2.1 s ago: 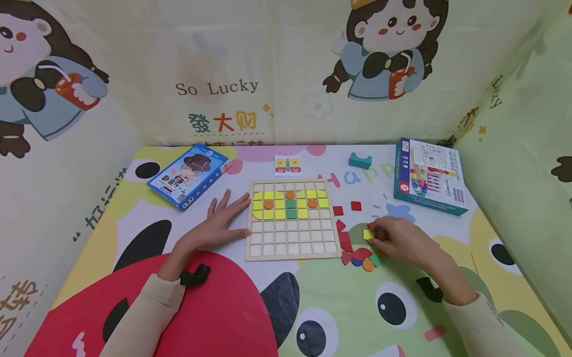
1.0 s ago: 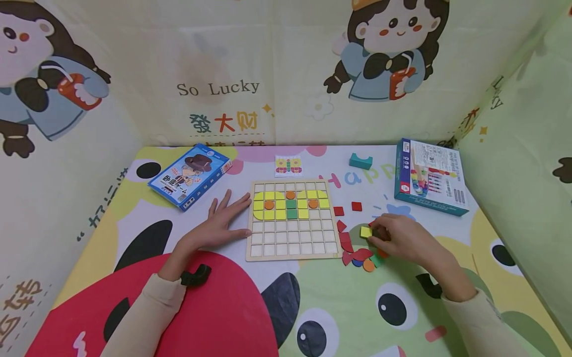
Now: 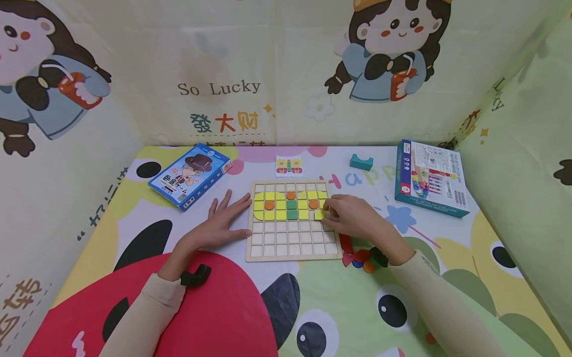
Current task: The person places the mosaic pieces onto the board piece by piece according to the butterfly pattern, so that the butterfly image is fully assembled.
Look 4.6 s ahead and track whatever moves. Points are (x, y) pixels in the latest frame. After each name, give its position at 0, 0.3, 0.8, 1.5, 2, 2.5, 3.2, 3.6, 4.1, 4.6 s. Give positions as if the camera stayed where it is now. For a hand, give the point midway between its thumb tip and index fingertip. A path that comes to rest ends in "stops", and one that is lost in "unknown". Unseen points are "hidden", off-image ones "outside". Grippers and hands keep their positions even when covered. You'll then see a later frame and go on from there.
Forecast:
right hand: (324, 220) (319, 218) (319, 219) (358, 232) (382, 246) (387, 253) (388, 254) (389, 254) (394, 258) (390, 262)

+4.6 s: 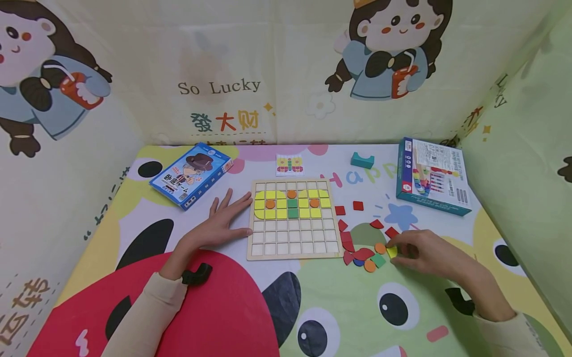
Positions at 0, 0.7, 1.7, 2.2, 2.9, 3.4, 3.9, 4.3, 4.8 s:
yellow quarter-circle tile: (391, 252) (392, 252) (356, 225) (329, 211) stops
right hand: (391, 261) (391, 260) (354, 232) (326, 219) (323, 219) (322, 219) (335, 217) (345, 229) (344, 230)

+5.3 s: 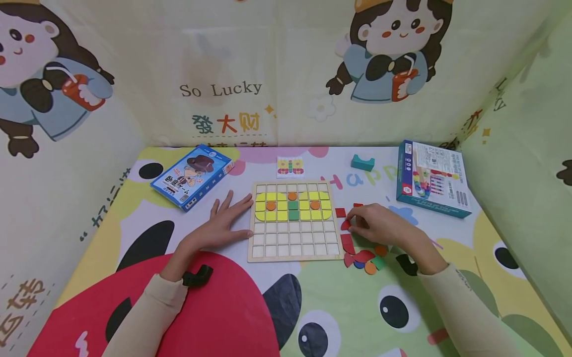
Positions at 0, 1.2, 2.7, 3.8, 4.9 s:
red quarter-circle tile: (345, 225) (277, 225) (259, 227) stops
right hand: (349, 230) (279, 229) (259, 232) (286, 225) (344, 218)

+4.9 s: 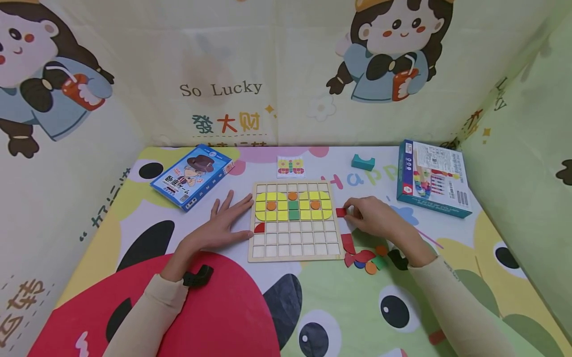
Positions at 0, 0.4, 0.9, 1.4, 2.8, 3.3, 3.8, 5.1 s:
red square tile: (341, 212) (342, 212) (328, 213) (289, 223) (271, 227) stops
red square tile: (359, 208) (359, 208) (359, 208) (359, 208) (359, 208) (359, 208) (359, 208) (337, 214)
right hand: (345, 218) (346, 218) (332, 219) (291, 229) (285, 229) (338, 213) (363, 213) (340, 220)

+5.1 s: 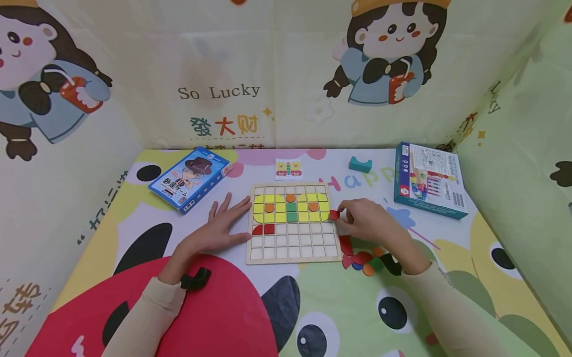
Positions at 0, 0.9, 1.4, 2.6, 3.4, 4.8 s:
red square tile: (334, 215) (283, 228) stops
right hand: (338, 222) (286, 234) (285, 234) (295, 231) (353, 235) (348, 240)

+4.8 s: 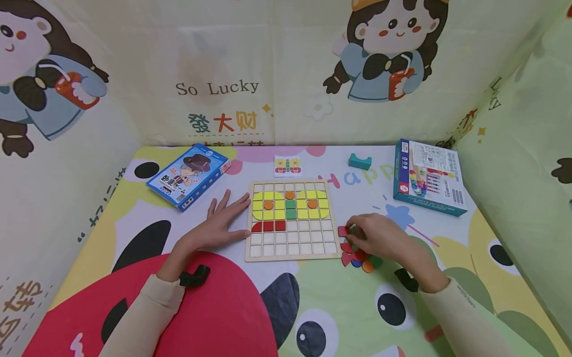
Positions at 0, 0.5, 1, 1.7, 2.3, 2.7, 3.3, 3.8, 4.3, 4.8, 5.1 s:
red square tile: (343, 231) (325, 227) (328, 225) (345, 230) (344, 229) (344, 229) (344, 229) hidden hidden hidden hidden
green square tile: (375, 261) (375, 261) (375, 261) (375, 261) (375, 261) (376, 260) (369, 247) (321, 227) (294, 224) stops
right hand: (347, 238) (329, 233) (331, 231) (352, 239) (377, 264) (379, 267) (373, 254) (324, 234) (296, 229) (293, 231) (307, 227)

